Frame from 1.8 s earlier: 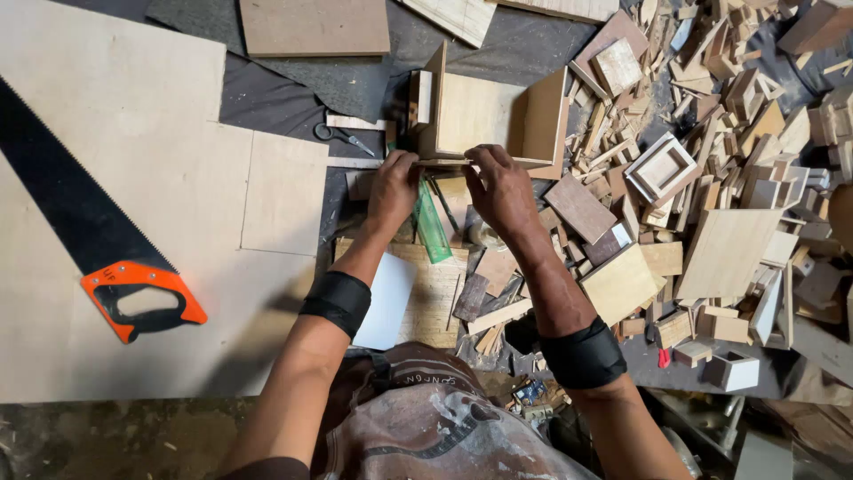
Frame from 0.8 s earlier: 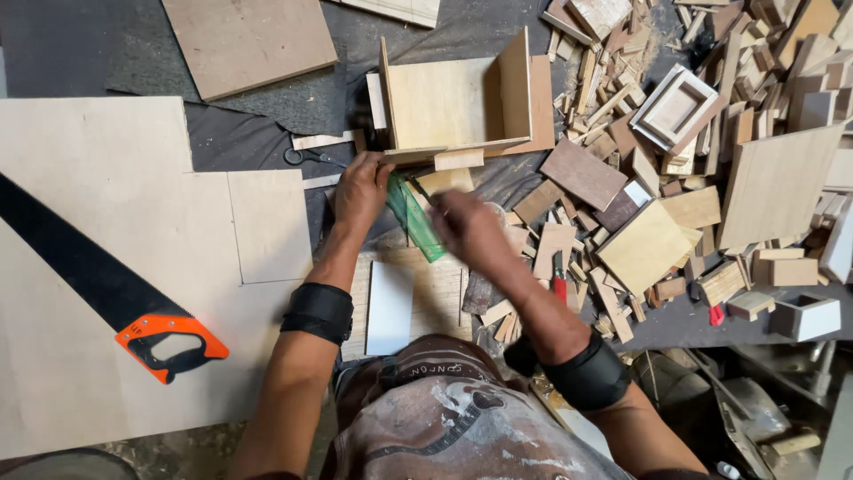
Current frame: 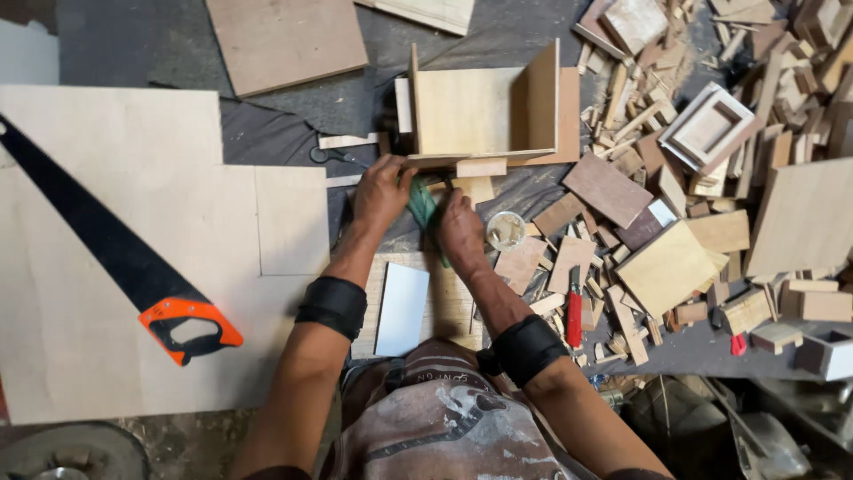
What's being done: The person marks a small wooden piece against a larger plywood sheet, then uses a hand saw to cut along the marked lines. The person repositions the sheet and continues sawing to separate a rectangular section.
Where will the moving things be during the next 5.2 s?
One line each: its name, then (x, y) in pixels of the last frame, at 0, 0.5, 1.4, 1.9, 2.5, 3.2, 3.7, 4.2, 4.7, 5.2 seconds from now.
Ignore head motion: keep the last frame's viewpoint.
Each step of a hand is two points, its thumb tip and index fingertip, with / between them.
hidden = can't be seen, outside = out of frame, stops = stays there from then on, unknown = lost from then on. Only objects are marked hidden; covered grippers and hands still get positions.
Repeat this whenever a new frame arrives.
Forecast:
small rectangular plywood piece: (436, 160) (437, 158) (442, 164) (440, 164) (438, 160) (412, 241) (376, 292) (311, 288) (268, 251) (264, 258)
dark pen: hidden hidden (490, 119) (481, 115) (462, 109) (534, 190) (437, 297) (372, 277) (328, 227) (327, 241)
left hand: (412, 169)/(405, 162) (413, 167)/(406, 161) (411, 168)/(403, 164) (412, 169)/(405, 162) (409, 167)/(404, 160) (370, 222)/(381, 212) (331, 296)/(334, 292) (263, 293)/(263, 285) (238, 284)/(224, 244) (231, 289)/(220, 241)
right hand: (449, 213)/(457, 197) (424, 252)/(429, 238) (478, 119)/(477, 131) (469, 115)/(470, 127) (450, 108)/(456, 123) (533, 183)/(526, 190) (434, 305)/(438, 320) (357, 283)/(363, 288) (316, 242)/(332, 240) (317, 248)/(330, 243)

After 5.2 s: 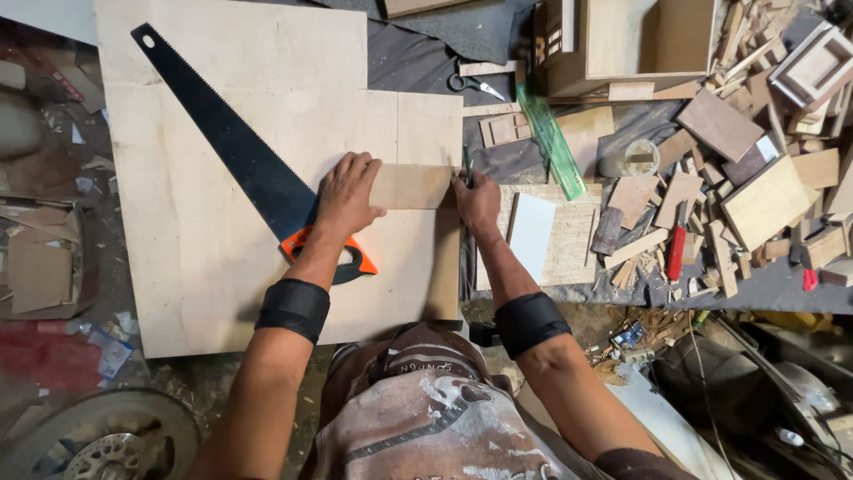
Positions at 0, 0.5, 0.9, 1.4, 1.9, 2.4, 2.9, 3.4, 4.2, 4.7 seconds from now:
small rectangular plywood piece: (409, 185) (411, 186) (410, 187) (412, 187) (414, 186) (419, 187) (435, 202) (535, 195) (586, 157) (451, 179)
dark pen: (468, 169) (465, 175) (465, 173) (470, 173) (469, 183) (467, 207) (497, 213) (616, 204) (676, 158) (516, 161)
left hand: (383, 214)/(380, 163) (383, 212)/(381, 165) (384, 216)/(379, 167) (385, 216)/(381, 168) (384, 214)/(381, 168) (385, 214)/(381, 166) (394, 223)/(398, 172) (490, 216)/(500, 158) (535, 176)/(529, 138) (411, 199)/(397, 170)
right hand: (455, 178)/(462, 175) (452, 184)/(462, 183) (452, 184)/(463, 188) (456, 183)/(464, 185) (461, 193)/(461, 187) (459, 221)/(459, 196) (479, 218)/(477, 220) (588, 217)/(603, 182) (645, 189)/(648, 142) (500, 179)/(512, 154)

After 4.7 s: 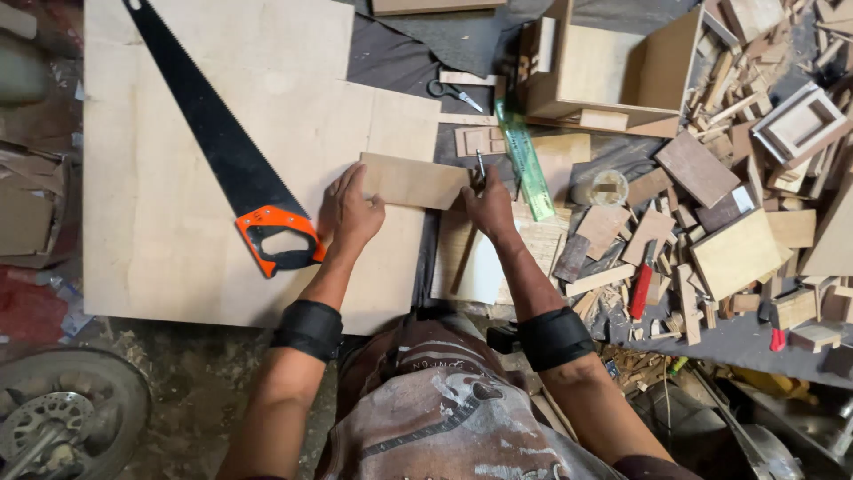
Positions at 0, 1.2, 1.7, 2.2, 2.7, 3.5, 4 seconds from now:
small rectangular plywood piece: (414, 181) (419, 179) (419, 168) (417, 160) (419, 162) (418, 165) (437, 158)
dark pen: (481, 173) (478, 187) (481, 173) (475, 167) (479, 169) (481, 170) (506, 172)
left hand: (372, 195)/(361, 164) (376, 197)/(368, 169) (377, 191)/(368, 157) (374, 180)/(369, 148) (374, 184)/(368, 152) (374, 184)/(371, 153) (346, 178)/(335, 157)
right hand: (463, 188)/(479, 166) (461, 200)/(479, 189) (463, 188)/(480, 170) (463, 177)/(478, 169) (464, 176)/(480, 167) (466, 179)/(477, 170) (487, 175)/(491, 172)

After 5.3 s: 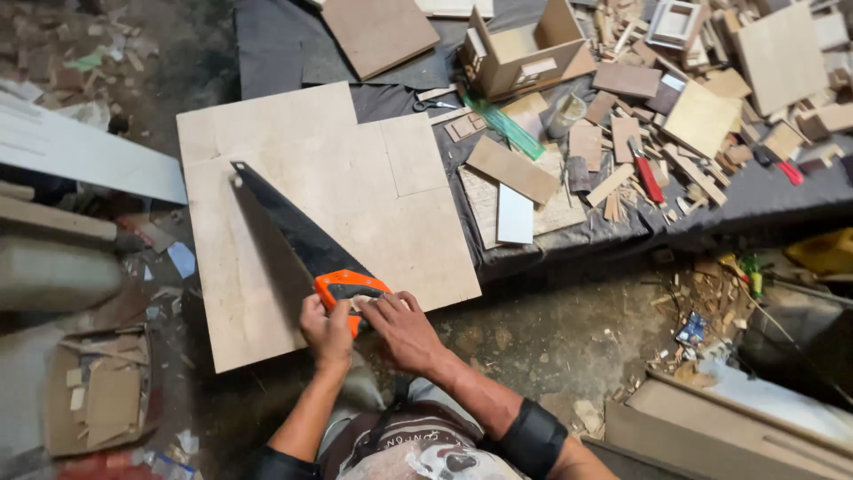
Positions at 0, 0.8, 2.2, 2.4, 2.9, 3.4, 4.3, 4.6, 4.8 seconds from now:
hand saw with orange handle: (311, 247) (441, 325) (364, 438) (368, 440) (378, 452) (384, 448) (436, 293) (423, 283) (419, 281)
large notched plywood sheet: (324, 220) (307, 213) (318, 284) (318, 286) (333, 293) (338, 289) (346, 261) stops
left hand: (342, 299)/(333, 292) (214, 246)/(210, 227) (275, 187)/(289, 162) (282, 184)/(291, 164) (397, 256)/(422, 238) (417, 258)/(453, 240) (455, 253)/(461, 241) (461, 256)/(463, 240) (461, 260)/(462, 242)
right hand: (377, 359)/(355, 305) (365, 392)/(400, 389) (351, 425)/(371, 439) (352, 426)/(372, 445) (360, 434)/(370, 443) (370, 429)/(383, 444) (366, 287)/(393, 302) (354, 268)/(382, 282) (351, 261)/(380, 279)

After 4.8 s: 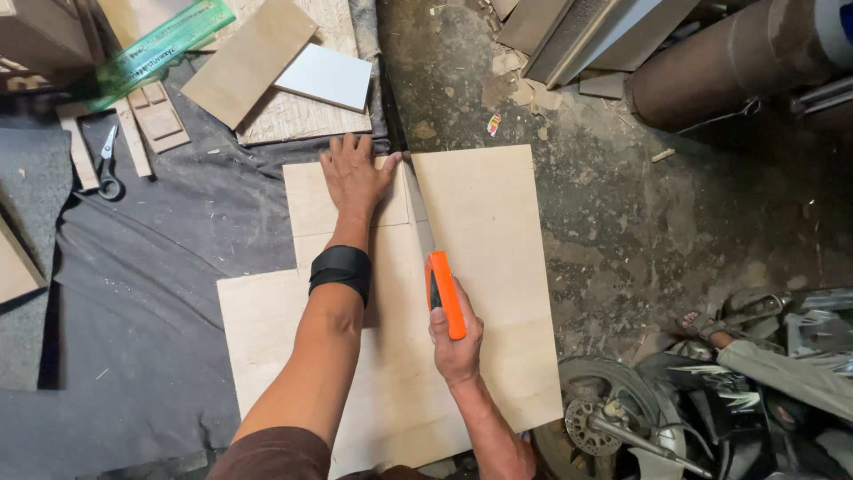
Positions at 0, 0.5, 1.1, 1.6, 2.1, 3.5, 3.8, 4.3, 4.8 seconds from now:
hand saw with orange handle: (421, 216) (416, 221) (413, 219) (412, 228) (424, 221) (411, 209) (412, 171) (411, 173) (416, 168)
right hand: (437, 308)/(443, 269) (430, 313)/(439, 281) (426, 312)/(439, 281) (421, 319)/(429, 284) (440, 320)/(452, 287) (423, 299)/(445, 263) (421, 246)/(429, 216) (418, 245)/(430, 218) (423, 238)/(434, 209)

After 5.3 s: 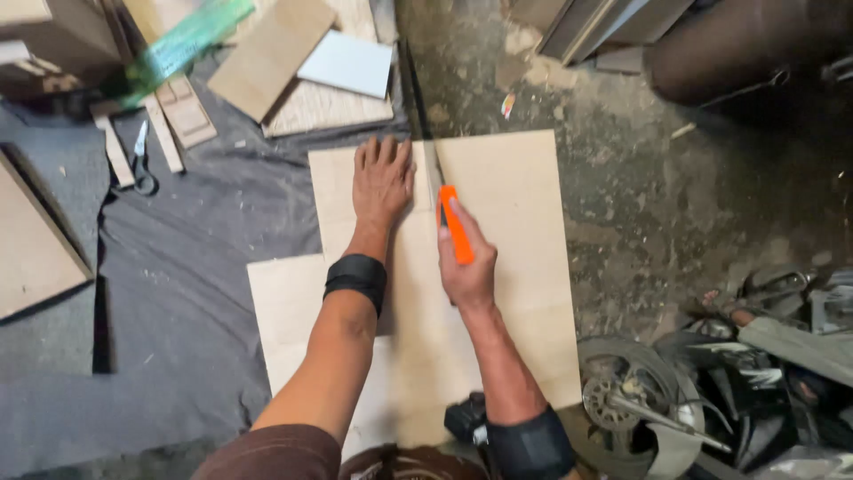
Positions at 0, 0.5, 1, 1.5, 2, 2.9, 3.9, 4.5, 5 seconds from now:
hand saw with orange handle: (433, 160) (432, 191) (439, 219) (443, 218) (438, 201) (428, 157) (439, 209) (436, 189) (444, 229)
right hand: (446, 229)/(454, 200) (450, 272)/(458, 241) (457, 301)/(465, 267) (460, 302)/(469, 269) (450, 272)/(458, 242) (442, 207)/(448, 181) (453, 276)/(462, 246) (451, 253)/(459, 225) (459, 292)/(467, 263)

